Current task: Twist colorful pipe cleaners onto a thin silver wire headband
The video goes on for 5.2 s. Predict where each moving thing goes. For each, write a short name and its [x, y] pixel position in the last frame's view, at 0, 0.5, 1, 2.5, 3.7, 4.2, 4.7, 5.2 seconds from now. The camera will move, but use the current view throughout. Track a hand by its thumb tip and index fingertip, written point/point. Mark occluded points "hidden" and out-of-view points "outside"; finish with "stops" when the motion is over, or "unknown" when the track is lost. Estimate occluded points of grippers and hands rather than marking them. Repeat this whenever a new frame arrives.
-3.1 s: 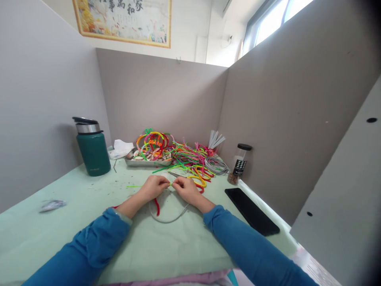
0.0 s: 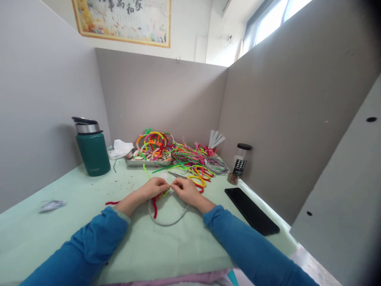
lime green pipe cleaner: [149, 176] [152, 175] [166, 191] [157, 181] [147, 181] stops

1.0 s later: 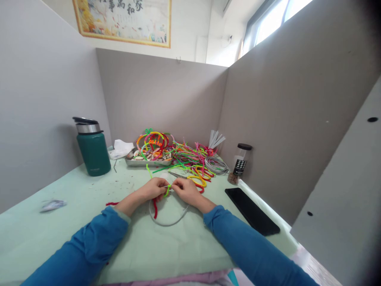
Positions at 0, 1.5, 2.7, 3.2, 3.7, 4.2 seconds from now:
lime green pipe cleaner: [167, 191] [157, 181] [148, 181] stops

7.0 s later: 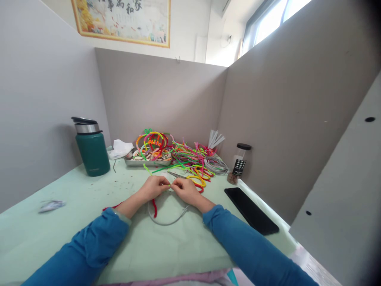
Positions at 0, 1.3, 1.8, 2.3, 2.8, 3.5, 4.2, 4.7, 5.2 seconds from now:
lime green pipe cleaner: [149, 172] [163, 192] [165, 192] [166, 192] [167, 191] [165, 188] [158, 180] [148, 181] [150, 179]
red pipe cleaner: [155, 205] [155, 205] [155, 205] [155, 205] [155, 205] [155, 205] [142, 213] stops

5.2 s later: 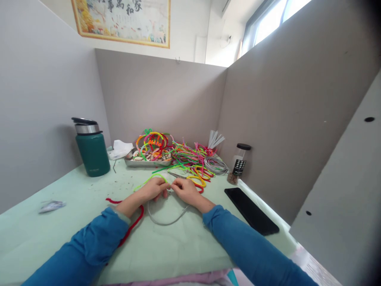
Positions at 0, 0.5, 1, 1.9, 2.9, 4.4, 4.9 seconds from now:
lime green pipe cleaner: [149, 180] [150, 179] [150, 178] [153, 173] [168, 184] stops
left hand: [172, 185]/[166, 195] [172, 184]/[167, 191] [170, 184]/[166, 193] [170, 180]/[166, 186] [170, 185]/[171, 184] [170, 185]/[168, 185] [170, 185]/[168, 187]

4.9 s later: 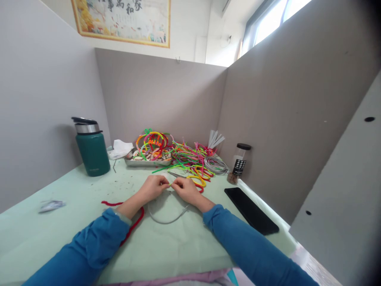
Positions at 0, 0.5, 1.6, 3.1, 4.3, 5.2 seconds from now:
lime green pipe cleaner: [169, 185] hidden [169, 186] [165, 192] [168, 189] [168, 190]

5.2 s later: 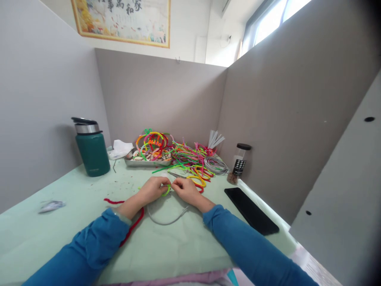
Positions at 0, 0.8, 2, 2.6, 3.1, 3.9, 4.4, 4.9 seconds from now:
lime green pipe cleaner: [168, 190] [166, 188] [158, 196] [160, 194] [159, 191] [155, 186] [153, 182] [154, 179]
left hand: [166, 188]/[171, 188] [170, 184]/[169, 191] [172, 186]/[166, 190] [172, 186]/[166, 192] [171, 184]/[166, 193] [171, 182]/[166, 190] [168, 178]/[166, 186] [166, 176]/[166, 183]

